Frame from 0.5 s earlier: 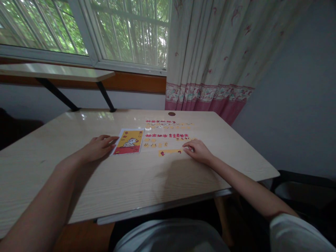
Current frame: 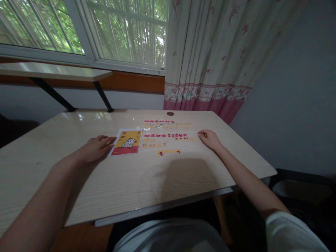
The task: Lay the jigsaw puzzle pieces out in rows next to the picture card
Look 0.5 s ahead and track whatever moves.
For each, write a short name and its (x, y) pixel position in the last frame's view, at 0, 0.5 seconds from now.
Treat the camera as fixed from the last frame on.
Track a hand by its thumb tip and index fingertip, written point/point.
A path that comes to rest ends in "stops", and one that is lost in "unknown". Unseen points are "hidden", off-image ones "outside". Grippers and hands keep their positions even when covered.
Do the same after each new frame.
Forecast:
right hand: (200, 135)/(198, 135) (182, 142)/(178, 138)

